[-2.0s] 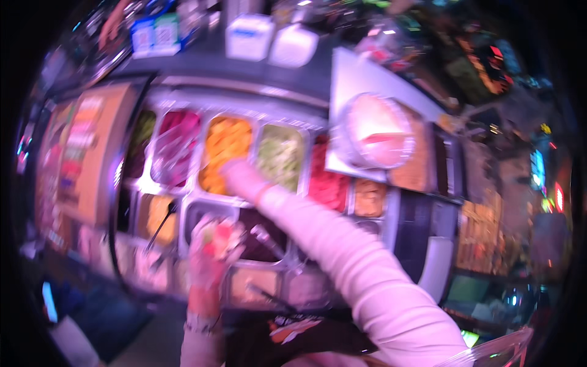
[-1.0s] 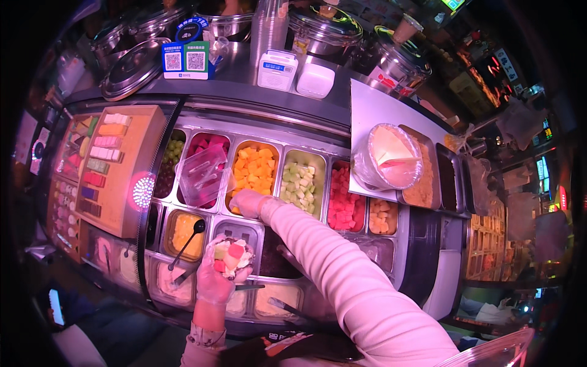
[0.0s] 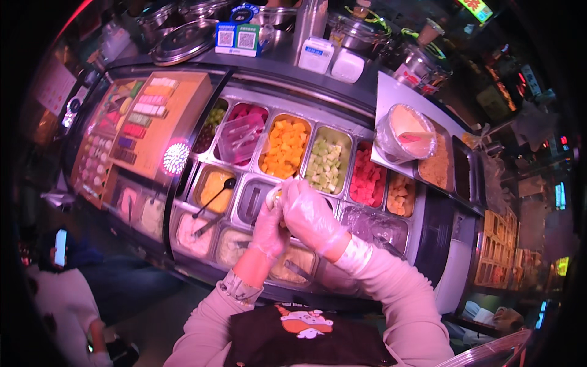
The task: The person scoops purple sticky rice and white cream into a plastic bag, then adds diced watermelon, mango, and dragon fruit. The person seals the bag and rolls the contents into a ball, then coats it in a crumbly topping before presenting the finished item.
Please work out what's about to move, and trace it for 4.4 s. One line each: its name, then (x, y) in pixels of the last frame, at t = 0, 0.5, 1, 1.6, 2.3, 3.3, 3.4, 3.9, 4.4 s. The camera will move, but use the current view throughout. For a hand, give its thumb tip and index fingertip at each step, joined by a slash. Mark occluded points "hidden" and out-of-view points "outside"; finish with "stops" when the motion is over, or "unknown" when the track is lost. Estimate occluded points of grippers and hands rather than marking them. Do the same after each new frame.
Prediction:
fruit-filled mochi wrapper: (277, 198) (249, 193) (223, 196) (235, 181) (229, 172) (232, 173) (234, 172) (232, 174) (229, 181)
metal mango spoon: hidden hidden hidden (270, 144) (273, 146) (265, 133) stops
first mango pieces: hidden (246, 188) (239, 184) (232, 179) (228, 172) (230, 171) (233, 170) (229, 173) (226, 178)
single mango cube: hidden hidden hidden hidden hidden (279, 145) (249, 162) (239, 176) (235, 185)
left hand: (278, 198)/(282, 187) (239, 190)/(244, 173) (228, 192)/(229, 181) (218, 177)/(236, 166) (225, 173)/(232, 159) (230, 178)/(231, 158) (235, 178)/(234, 156) (229, 181)/(227, 158) (227, 190)/(226, 166)
right hand: (290, 208)/(290, 198) (252, 182)/(248, 165) (217, 197)/(217, 188) (288, 160)/(286, 158) (295, 168)/(287, 160) (272, 148)/(276, 137) (248, 165)/(253, 146) (252, 151)/(256, 132) (255, 107)/(258, 113)

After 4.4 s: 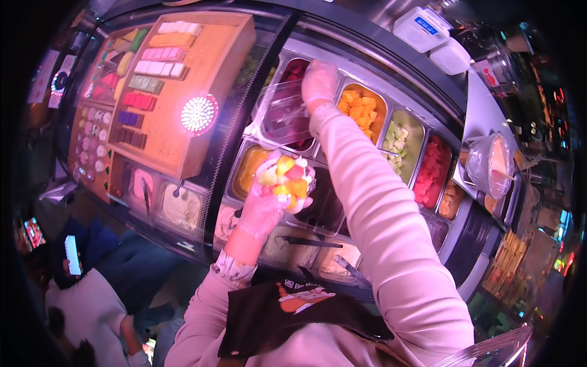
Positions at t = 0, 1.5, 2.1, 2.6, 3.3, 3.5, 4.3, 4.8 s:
fruit-filled mochi wrapper: (288, 182) (289, 202) (288, 200) (288, 201) (280, 183) (277, 179) (286, 168) (289, 194)
clear plastic lid: (284, 110) (350, 156) stops
metal dragon fruit spoon: hidden (293, 117) (291, 128) (299, 126) (312, 123) (308, 125) (316, 117) (311, 120)
first mango pieces: (284, 176) (286, 197) (284, 194) (287, 194) (278, 176) (275, 170) (284, 152) (286, 180)
single mango cube: (297, 188) (298, 210) (296, 207) (298, 206) (291, 188) (289, 183) (298, 173) (298, 204)
dragon fruit cube: hidden hidden hidden hidden hidden hidden (282, 166) (282, 197)
left hand: (289, 199)/(280, 154) (286, 221)/(281, 175) (284, 217)/(279, 174) (287, 218)/(283, 173) (280, 198)/(271, 158) (269, 186)/(269, 157) (256, 155)/(276, 141) (255, 177)/(278, 164)
right hand: (311, 64)/(313, 71) (319, 100)/(316, 98) (303, 116)/(302, 114) (318, 115)/(321, 117) (322, 125)/(322, 124) (324, 119)/(325, 121) (337, 126)/(338, 123) (247, 90)/(243, 88)

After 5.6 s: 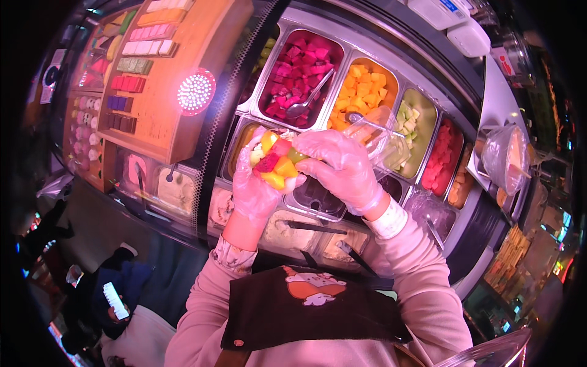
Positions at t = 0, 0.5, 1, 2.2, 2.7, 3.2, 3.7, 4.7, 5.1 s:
fruit-filled mochi wrapper: (277, 161) (269, 155) (276, 166) (299, 236) (323, 274) (330, 271) (332, 274) (366, 287) (371, 274)
first mango pieces: (269, 142) (262, 135) (270, 148) (294, 215) (317, 251) (326, 253) (330, 258) (367, 250) (367, 244)
single mango cube: (286, 168) (276, 161) (279, 174) (301, 241) (319, 271) (327, 272) (329, 277) hidden hidden
dragon fruit cube: (267, 163) (253, 167) (258, 177) (276, 243) (298, 275) (306, 275) (309, 279) hidden hidden
green grape: (297, 155) (288, 150) (293, 166) (319, 236) (336, 265) (343, 266) (345, 273) hidden hidden
red grape: hidden hidden hidden (292, 228) (315, 262) (323, 263) (327, 268) hidden hidden
left hand: (240, 147)/(263, 127) (235, 145)/(254, 127) (240, 154)/(262, 137) (256, 225)/(287, 198) (285, 267)/(310, 237) (294, 268)/(321, 242) (302, 268)/(325, 248) (349, 269)/(362, 252) (378, 271)/(385, 257)
right hand: (302, 168)/(298, 145) (289, 139)/(284, 128) (243, 72)/(240, 71) (342, 208)/(324, 216) (365, 268)/(358, 266) (377, 256)/(377, 250) (388, 251)/(381, 245) (343, 330)/(355, 323) (337, 316)/(341, 309)

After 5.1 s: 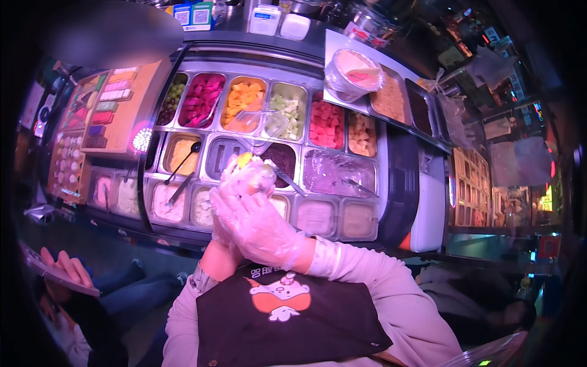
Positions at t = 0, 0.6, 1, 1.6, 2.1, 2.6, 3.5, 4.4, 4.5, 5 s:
fruit-filled mochi wrapper: (249, 175) (244, 180) (231, 207) (240, 204) (241, 180) (241, 176) (242, 194) (242, 171) (243, 168) (244, 174)
first mango pieces: (244, 160) (241, 161) (226, 184) (237, 184) (240, 160) (242, 158) (242, 181) (241, 160) stops
dragon fruit cube: hidden hidden hidden (227, 213) hidden hidden (227, 201) (227, 180) (228, 176) (228, 181)
green grape: hidden (260, 180) (245, 214) (256, 219) (253, 197) (250, 191) (255, 214) (255, 185) stops
left hand: (270, 188)/(272, 175) (231, 197)/(236, 157) (216, 217)/(223, 172) (229, 213)/(230, 172) (224, 193)/(234, 151) (225, 185)/(237, 154) (227, 198)/(239, 164) (226, 179)/(239, 148) (227, 174)/(239, 146) (226, 172)/(237, 147)
right hand: (235, 227)/(219, 193) (243, 241)/(229, 216) (265, 176)/(262, 166) (249, 184)/(248, 182) (266, 144)/(259, 138) (269, 147)/(267, 140) (254, 178)/(245, 176) (274, 138)/(271, 134) (274, 144)/(271, 137) (269, 175)/(263, 165)

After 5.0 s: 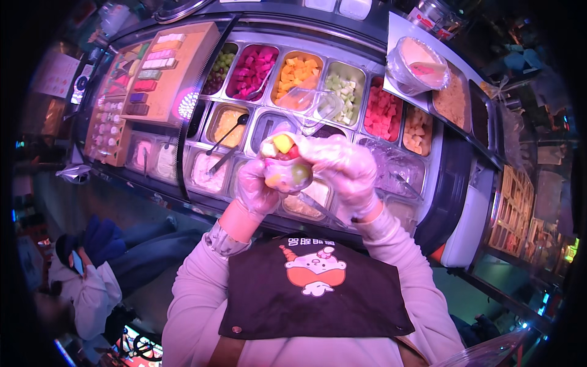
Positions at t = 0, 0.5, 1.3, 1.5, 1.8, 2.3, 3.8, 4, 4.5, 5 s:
fruit-filled mochi wrapper: (286, 162) (278, 165) (280, 182) (280, 173) (274, 158) (297, 182) (310, 213) (310, 215) (312, 212) (323, 204)
first mango pieces: (283, 143) (270, 151) (286, 175) (285, 165) hidden hidden hidden hidden hidden hidden
left hand: (268, 157)/(283, 131) (268, 172)/(274, 135) (269, 188)/(284, 160) (268, 179)/(283, 152) (261, 165)/(276, 134) (286, 183)/(307, 154) (313, 212)/(304, 190) (315, 208)/(305, 192) (326, 200)/(320, 191) (330, 224)/(335, 201)
right hand: (313, 169)/(307, 160) (283, 240)/(284, 201) (276, 144)/(270, 140) (276, 125)/(265, 119) (287, 184)/(272, 182) (314, 153)/(302, 140) (318, 202)/(318, 192) (324, 203)/(322, 191) (332, 208)/(323, 193) (319, 264)/(308, 244)

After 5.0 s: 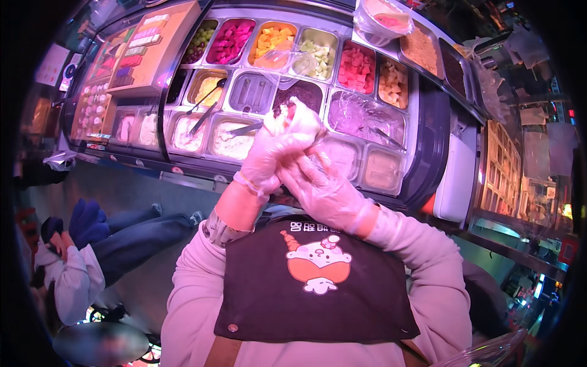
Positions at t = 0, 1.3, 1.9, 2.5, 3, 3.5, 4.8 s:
fruit-filled mochi wrapper: (295, 121) (277, 160) (318, 163) (326, 154) (303, 127) (296, 119) (311, 134)
left hand: (304, 138)/(308, 121) (283, 146)/(288, 150) (323, 157)/(322, 145) (323, 139)/(331, 138) (264, 119)/(287, 107) (284, 102)/(296, 99) (273, 105)/(322, 110)
right hand: (297, 193)/(283, 167) (278, 138)/(271, 135) (322, 131)/(310, 128) (336, 110)/(322, 107) (339, 93)/(328, 85) (311, 132)/(299, 123) (327, 116)/(321, 111)

